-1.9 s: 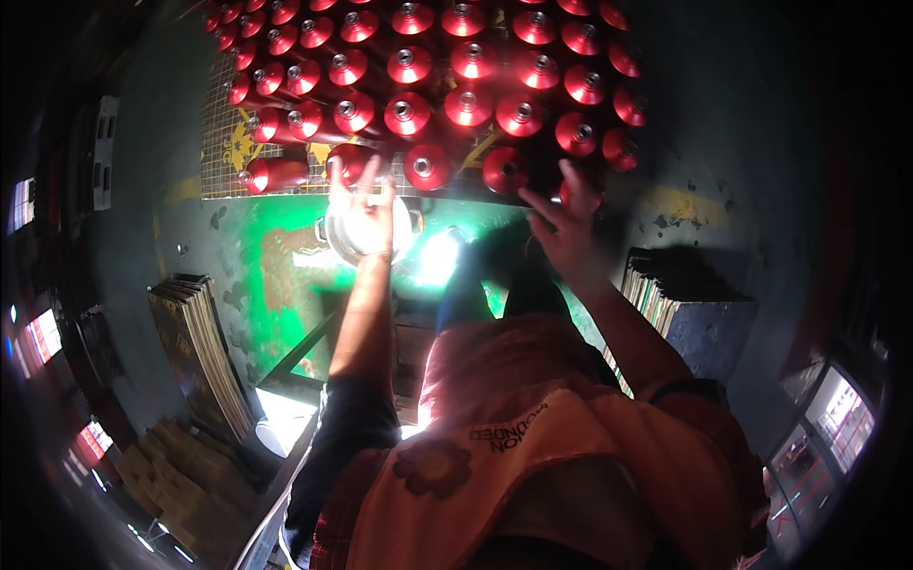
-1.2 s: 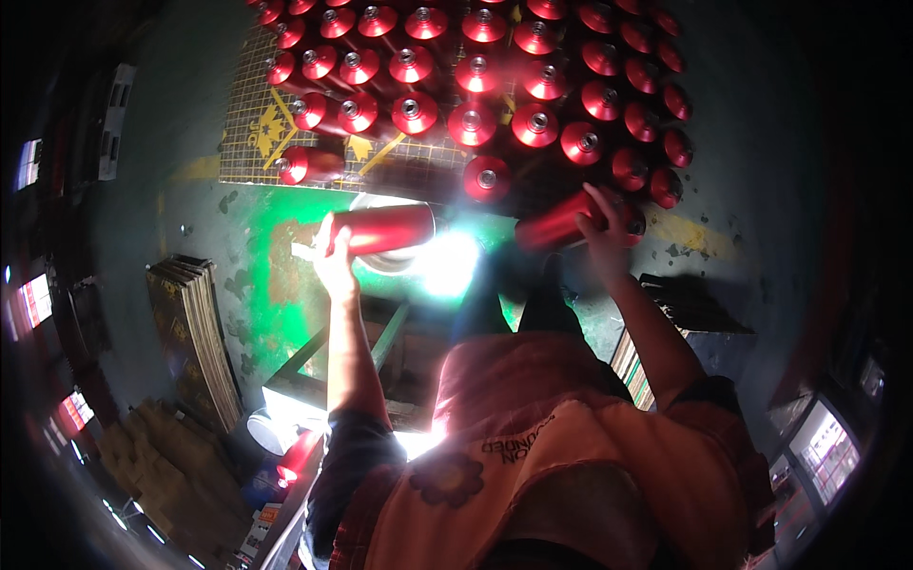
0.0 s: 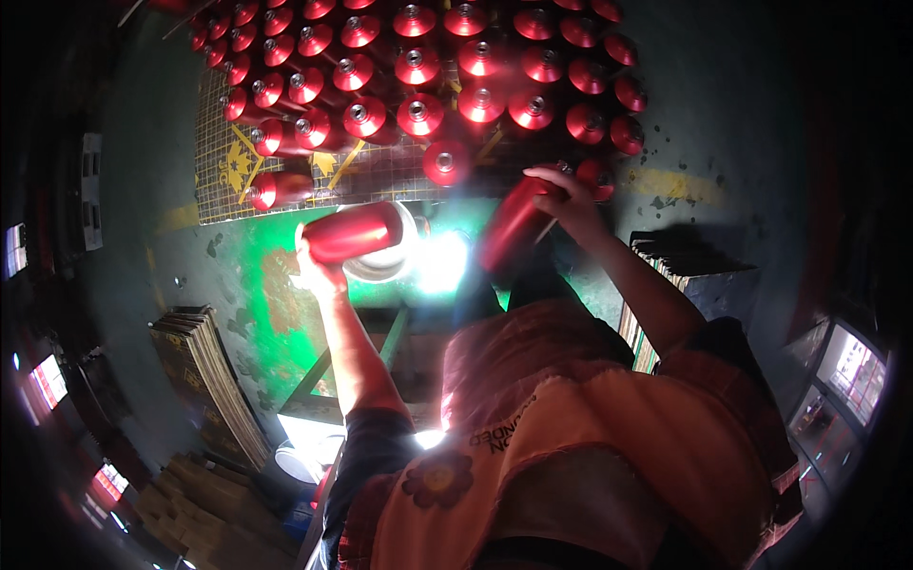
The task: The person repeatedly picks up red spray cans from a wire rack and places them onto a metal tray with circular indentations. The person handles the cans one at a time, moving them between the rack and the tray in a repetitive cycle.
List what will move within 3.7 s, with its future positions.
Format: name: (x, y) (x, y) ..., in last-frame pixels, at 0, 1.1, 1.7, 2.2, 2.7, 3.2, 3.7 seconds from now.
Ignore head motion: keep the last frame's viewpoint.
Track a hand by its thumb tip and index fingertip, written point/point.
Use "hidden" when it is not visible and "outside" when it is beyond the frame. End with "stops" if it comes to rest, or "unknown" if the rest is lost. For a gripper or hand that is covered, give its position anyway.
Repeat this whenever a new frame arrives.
red aluminum can: (352, 232) (393, 163) hidden hidden outside (467, 563) (460, 561)
red aluminum can: (519, 222) (538, 192) (603, 253) (604, 492) (495, 567) (453, 542) (431, 525)
red aluminum can: (445, 162) (445, 162) (461, 243) (524, 537) (477, 569) (447, 564) (439, 552)
red aluminum can: (595, 180) (595, 180) (591, 201) (567, 479) (478, 553) (431, 531) (432, 526)
left hand: (299, 244)/(305, 225) (412, 155)/(402, 133) (479, 256)/(473, 237) (526, 537)/(516, 532) (483, 568)/(479, 567) (454, 561)/(450, 561) (441, 561)/(431, 557)
right hand: (538, 203)/(529, 175) (528, 166)/(538, 144) (589, 209)/(593, 199) (580, 486)/(571, 482) (485, 562)/(477, 559) (438, 541)/(429, 538) (416, 524)/(404, 524)

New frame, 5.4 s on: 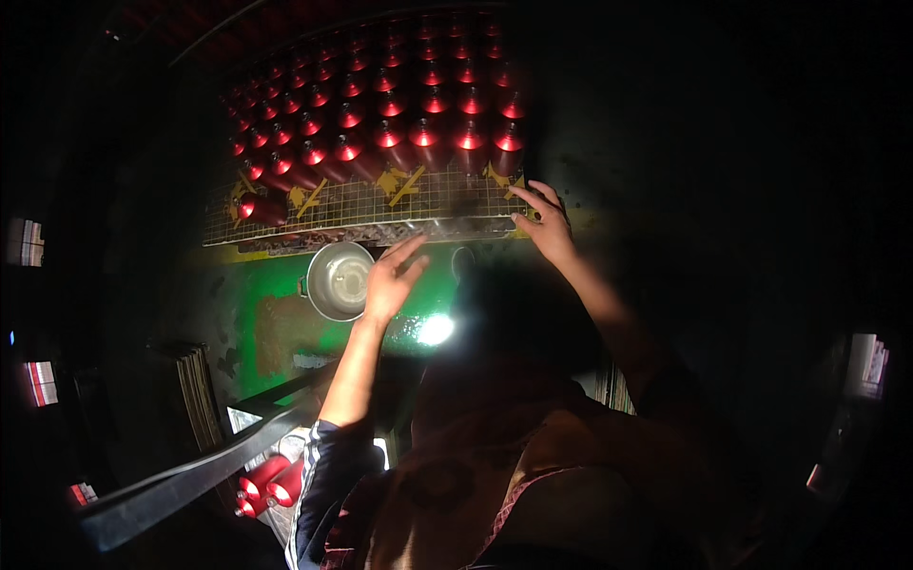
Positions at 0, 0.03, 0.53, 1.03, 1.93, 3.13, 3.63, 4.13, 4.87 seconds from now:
red aluminum can: (506, 147) (506, 147) (500, 131) (520, 162) (239, 215) (345, 160) (270, 202) (287, 206) (315, 195)
red aluminum can: (468, 145) (468, 145) (458, 130) (423, 194) (250, 308) (291, 188) hidden hidden (297, 190)
left hand: (422, 269)/(420, 247) (434, 236)/(433, 212) (480, 137)/(482, 121) (414, 200)/(392, 177) (250, 291)/(250, 274) (297, 184)/(287, 168) (237, 204)/(260, 193) (261, 197)/(294, 174) (355, 163)/(340, 134)
right hand: (511, 221)/(507, 193) (512, 202)/(509, 174) (492, 142)/(489, 126) (532, 136)/(528, 124) (261, 200)/(251, 216) (347, 113)/(342, 108) (235, 188)/(253, 119) (279, 153)/(280, 172) (350, 131)/(344, 142)

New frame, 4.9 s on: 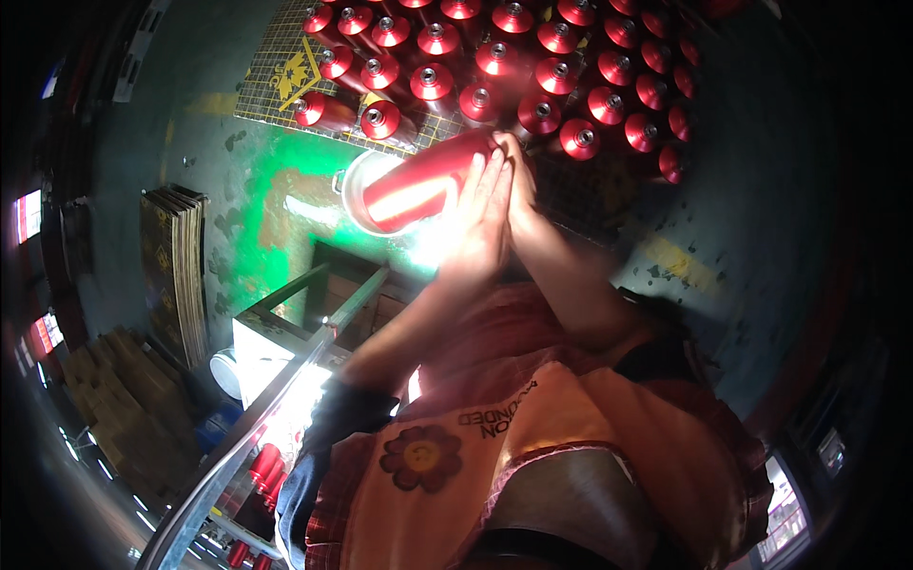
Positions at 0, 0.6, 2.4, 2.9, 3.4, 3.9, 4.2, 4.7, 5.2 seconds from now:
red aluminum can: (425, 182) (463, 185) (606, 195) stops
red aluminum can: (578, 138) (578, 138) (519, 181) (352, 221) (386, 215) (555, 164) (544, 172) stops
red aluminum can: (479, 101) (479, 101) (370, 237) (299, 239) (297, 233) (448, 143) (477, 151) (475, 137) (475, 137)
red aluminum can: (432, 83) (432, 83) (432, 83) (432, 83) (432, 83) (432, 83) (432, 83) (428, 73) (396, 88)
left hand: (511, 211)/(510, 161) (482, 227)/(486, 197) (334, 210)/(339, 193) (296, 216)/(317, 205) (308, 206)/(324, 203) (469, 158)/(467, 137) (488, 162)/(497, 144) (449, 93)/(455, 65) (407, 111)/(395, 80)
right hand: (507, 131)/(488, 131) (538, 174)/(521, 168) (550, 174)/(550, 145) (358, 194)/(352, 197) (412, 178)/(396, 170) (534, 176)/(537, 153) (529, 189)/(528, 164) (520, 130)/(510, 101) (533, 120)/(521, 96)

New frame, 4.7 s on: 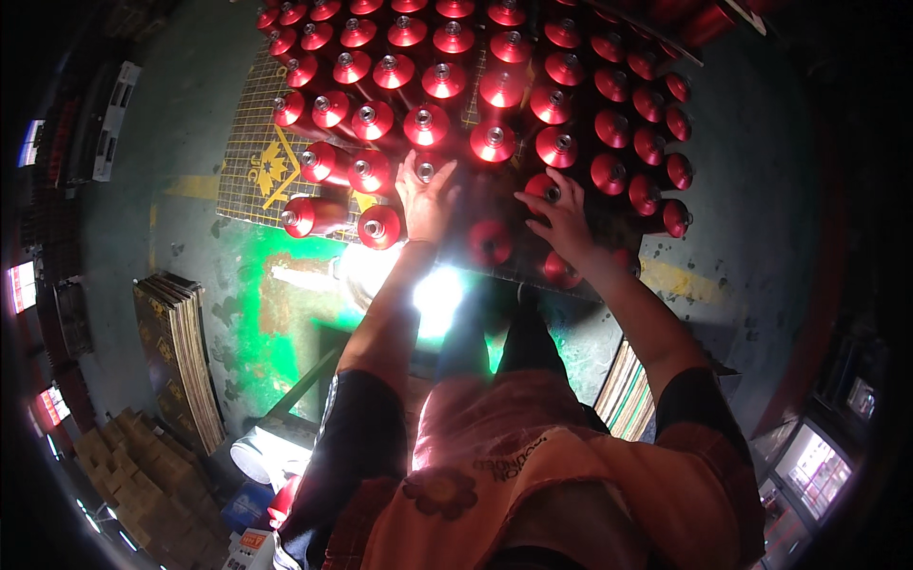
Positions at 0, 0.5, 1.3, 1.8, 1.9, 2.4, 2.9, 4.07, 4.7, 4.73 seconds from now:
red aluminum can: (427, 172) (405, 215) (328, 350) (306, 348) (312, 348) (417, 258) (438, 256) (426, 237) stops
red aluminum can: (544, 192) (553, 193) (386, 342) (387, 331) (436, 310) (585, 203) (562, 210) hidden (545, 192) (545, 192)
red aluminum can: (320, 162) (320, 162) (320, 162) (320, 162) (320, 162) (320, 162) (320, 162) (226, 181) (273, 339) (271, 339)
red aluminum can: (369, 171) (369, 171) (369, 171) (369, 171) (369, 171) (369, 171) (369, 171) (348, 147) (304, 307) (300, 305)
left hand: (452, 191)/(454, 161) (420, 238)/(403, 208) (364, 338)/(348, 323) (341, 327)/(336, 321) (337, 324)/(333, 318) (448, 271)/(443, 250) (457, 275)/(452, 259) (228, 206)/(211, 186) (283, 310)/(291, 297) (285, 309)/(293, 296)
right hand: (532, 223)/(519, 196) (547, 216)/(533, 196) (382, 296)/(363, 304) (376, 288)/(359, 286) (443, 253)/(413, 252) (581, 226)/(569, 209) (563, 235)/(546, 220) (354, 172)/(327, 155) (313, 252)/(301, 262) (310, 256)/(300, 267)

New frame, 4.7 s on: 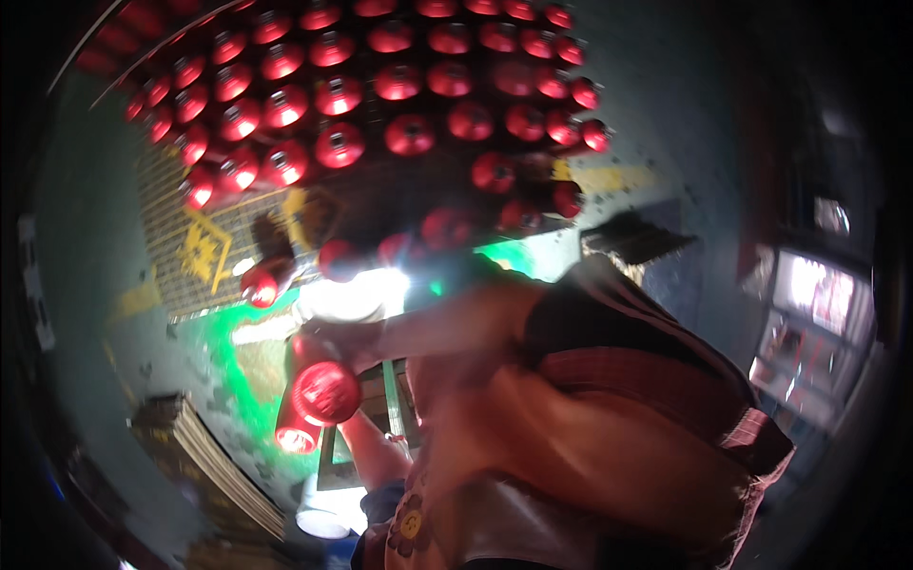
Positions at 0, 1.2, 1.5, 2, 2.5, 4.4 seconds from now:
red aluminum can: (564, 199) (564, 199) (564, 199) (564, 199) (564, 199) (639, 414)
red aluminum can: (519, 217) (519, 217) (519, 217) (519, 217) (519, 217) (585, 479)
red aluminum can: (494, 172) hidden hidden hidden (495, 180) (617, 434)
red aluminum can: (298, 413) (227, 388) (223, 312) (223, 296) (222, 299) hidden
red aluminum can: (322, 379) (320, 194) (320, 209) (338, 209) (332, 207) hidden
left hand: (294, 379)/(293, 363) (201, 411)/(192, 399) (230, 300)/(205, 302) (246, 283)/(227, 277) (314, 295)/(315, 288) (591, 483)/(582, 480)
right hand: (305, 330)/(302, 345) (345, 200)/(315, 180) (338, 232)/(316, 233) (356, 231)/(334, 232) (515, 187)/(508, 177) (626, 427)/(618, 427)

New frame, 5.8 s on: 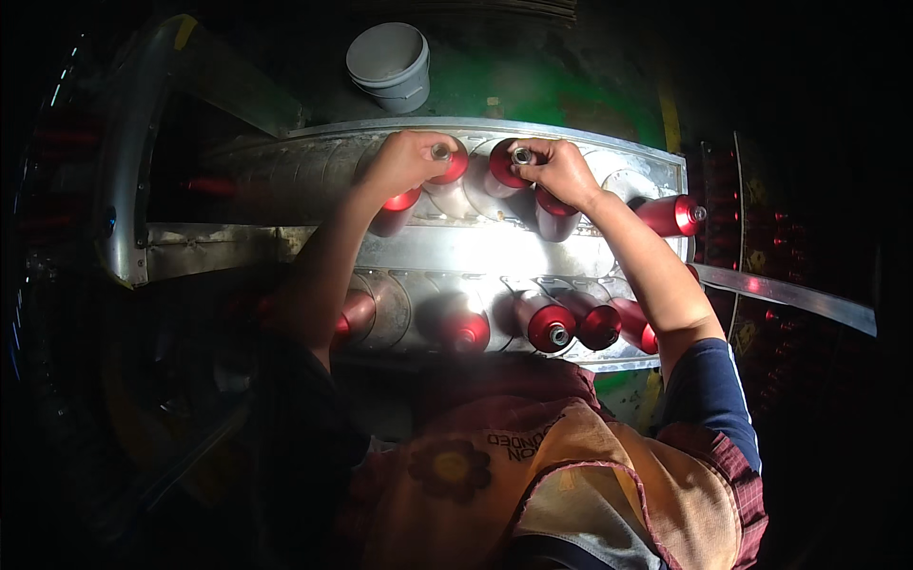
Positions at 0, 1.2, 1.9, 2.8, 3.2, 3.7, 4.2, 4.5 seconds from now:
red aluminum can: (556, 211) (529, 169) hidden hidden hidden hidden hidden hidden
red aluminum can: (445, 164) (384, 166) hidden hidden hidden hidden hidden hidden
red aluminum can: (395, 207) (337, 179) hidden hidden hidden hidden hidden hidden
red aluminum can: (508, 165) (441, 167) hidden hidden hidden hidden hidden hidden
left hand: (445, 169)/(455, 157) (408, 342)/(418, 298) (612, 328)/(619, 308) (718, 176)/(717, 160) (784, 211)/(776, 203) (791, 290)/(784, 292) (787, 217)/(786, 213) (787, 208)/(788, 203)
right hand: (521, 176)/(515, 155) (703, 278)/(704, 254) (731, 378)/(734, 367) (733, 399)/(735, 392) (749, 378)/(750, 371) (786, 341)/(788, 334) (784, 277)/(787, 270) (782, 265)/(785, 259)

